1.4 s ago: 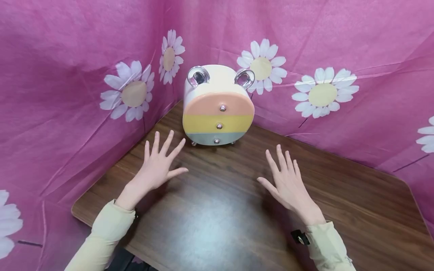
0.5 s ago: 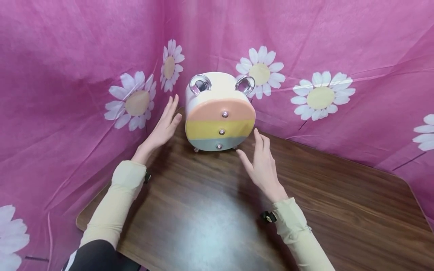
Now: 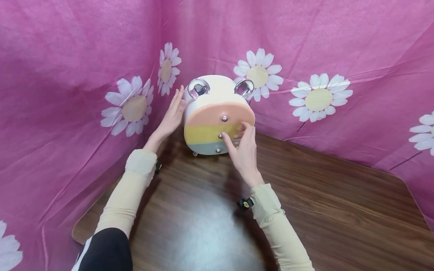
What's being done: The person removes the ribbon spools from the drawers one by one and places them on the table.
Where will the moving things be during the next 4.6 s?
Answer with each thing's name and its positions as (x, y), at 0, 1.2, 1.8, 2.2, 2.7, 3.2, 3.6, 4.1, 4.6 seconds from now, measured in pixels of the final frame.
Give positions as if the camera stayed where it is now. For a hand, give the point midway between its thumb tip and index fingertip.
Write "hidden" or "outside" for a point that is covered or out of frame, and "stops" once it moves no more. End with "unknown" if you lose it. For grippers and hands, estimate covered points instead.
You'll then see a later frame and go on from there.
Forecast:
peach drawer with silver knob: (220, 115) (219, 115) (220, 117) (222, 120) (224, 124) (224, 128) (225, 132) (225, 136) (224, 136)
right hand: (237, 128) (227, 117) (230, 120) (231, 126) (234, 131) (235, 139) (236, 145) (236, 150) (240, 150)

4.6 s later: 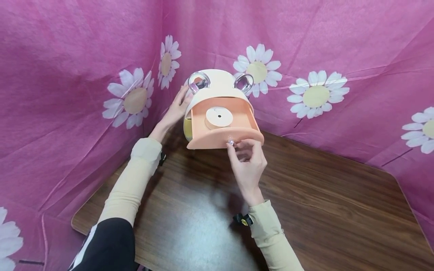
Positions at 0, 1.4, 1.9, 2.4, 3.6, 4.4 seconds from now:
white ribbon spool: (219, 117) hidden hidden (225, 114) (285, 117) (288, 142)

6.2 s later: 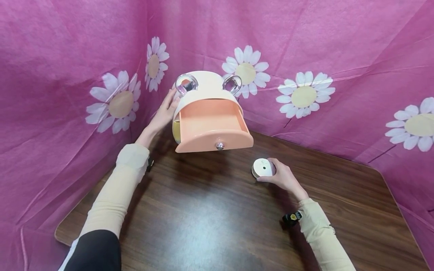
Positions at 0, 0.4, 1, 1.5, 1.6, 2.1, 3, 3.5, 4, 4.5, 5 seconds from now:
peach drawer with silver knob: (214, 132) (214, 132) (214, 132) (214, 132) (214, 132) (214, 132) (213, 129) (212, 123) (211, 117) (209, 114) (208, 112)
right hand: (268, 171) (267, 171) (270, 168) (266, 156) (261, 156) (234, 153) (223, 144) (221, 130) (219, 121) (217, 116) (216, 113)

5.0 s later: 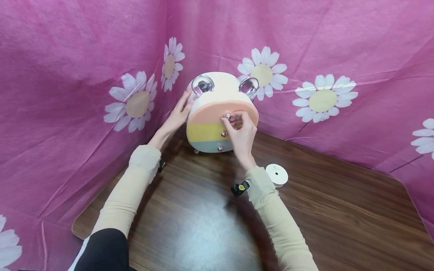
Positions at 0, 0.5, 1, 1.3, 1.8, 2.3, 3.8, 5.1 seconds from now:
yellow drawer with silver knob: (220, 132) (220, 132) (220, 132) (220, 132) (222, 132) (221, 132) (222, 135) (224, 142)
right hand: (231, 115) (231, 116) (232, 127) (231, 133) (227, 134) (227, 133) (230, 139) (233, 150)

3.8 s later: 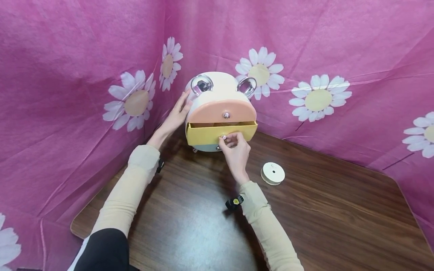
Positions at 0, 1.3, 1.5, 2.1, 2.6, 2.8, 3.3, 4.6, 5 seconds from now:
yellow drawer with silver knob: (221, 133) (223, 141) (224, 142) (226, 146) (226, 148) stops
right hand: (228, 138) (231, 149) (232, 150) (234, 158) (234, 161) (234, 162) (234, 164) (238, 129) (223, 132)

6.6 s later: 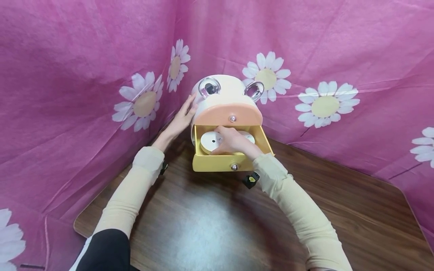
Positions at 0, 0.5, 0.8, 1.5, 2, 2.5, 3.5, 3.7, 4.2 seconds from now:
white ribbon spool: (212, 142) (217, 142) (223, 141) (238, 140) (249, 142) (268, 148) (312, 178) (313, 187) (313, 197)
right hand: (217, 145) (222, 146) (227, 147) (240, 145) (251, 144) (271, 151) (316, 182) (317, 192) (318, 201)

